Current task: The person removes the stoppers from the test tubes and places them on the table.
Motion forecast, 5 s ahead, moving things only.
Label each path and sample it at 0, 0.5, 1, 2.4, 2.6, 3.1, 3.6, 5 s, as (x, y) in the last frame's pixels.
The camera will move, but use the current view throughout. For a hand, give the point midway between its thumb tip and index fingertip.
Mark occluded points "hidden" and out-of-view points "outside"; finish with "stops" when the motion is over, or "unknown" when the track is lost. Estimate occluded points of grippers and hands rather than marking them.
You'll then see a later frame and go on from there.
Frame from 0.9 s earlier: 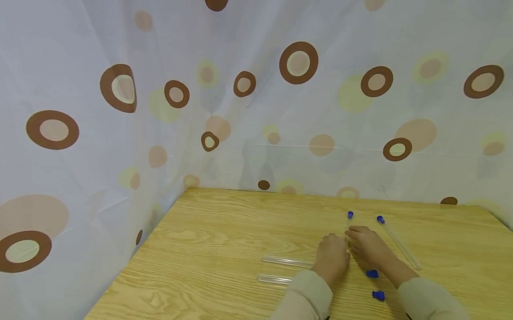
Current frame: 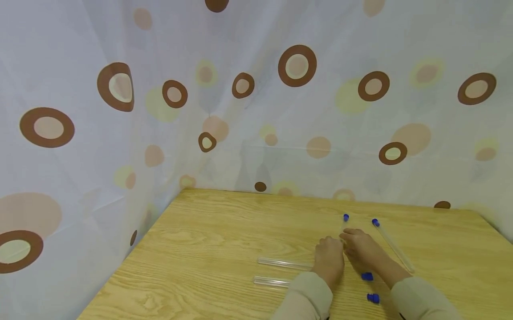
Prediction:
clear glass test tube: (342, 237) (340, 238) (337, 239) (327, 242) (327, 242) (324, 245) (323, 245) (319, 247)
blue stopper: (345, 217) (345, 216) (345, 218) (346, 224) (347, 224) hidden hidden (351, 245)
left hand: (341, 250) (337, 251) (330, 249) (315, 249) (314, 248) (312, 249) (310, 247) (310, 245)

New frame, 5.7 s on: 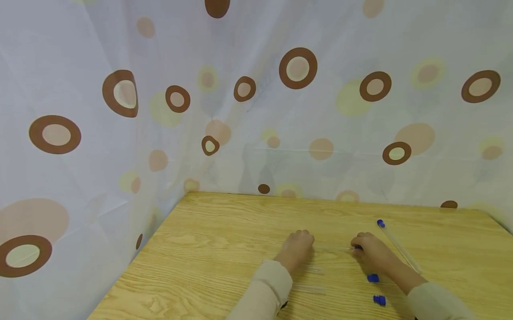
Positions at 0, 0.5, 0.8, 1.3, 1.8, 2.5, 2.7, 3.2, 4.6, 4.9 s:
blue stopper: (358, 247) (358, 248) (358, 248) (358, 251) (359, 253) (356, 254) (354, 255) (354, 257) stops

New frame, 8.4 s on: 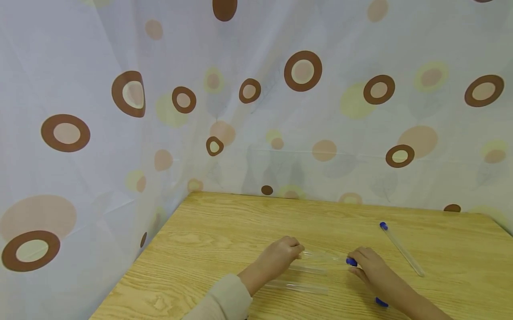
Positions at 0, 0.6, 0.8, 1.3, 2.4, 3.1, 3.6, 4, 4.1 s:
blue stopper: (352, 261) (353, 261) (353, 261) (354, 261) (354, 265) (353, 264) (354, 264) (363, 260) (366, 260)
right hand: (347, 260) (351, 260) (351, 261) (351, 260) (352, 264) (353, 265) (353, 263) (362, 262) (365, 261)

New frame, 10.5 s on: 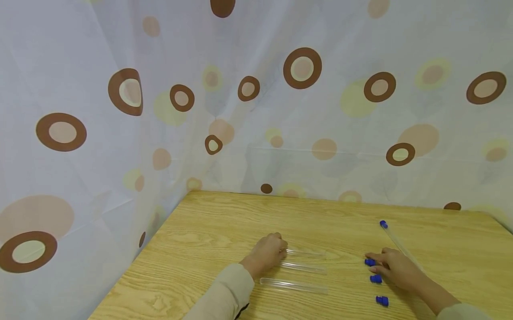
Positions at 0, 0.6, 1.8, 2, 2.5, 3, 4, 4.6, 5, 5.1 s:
left hand: (290, 249) (294, 244) (310, 246) (312, 246) (319, 247) (335, 247) (360, 249) (383, 257) (388, 258) (389, 258)
right hand: (368, 258) (375, 257) (387, 255) (389, 255) (398, 253) (411, 255) (419, 264) (416, 270) stops

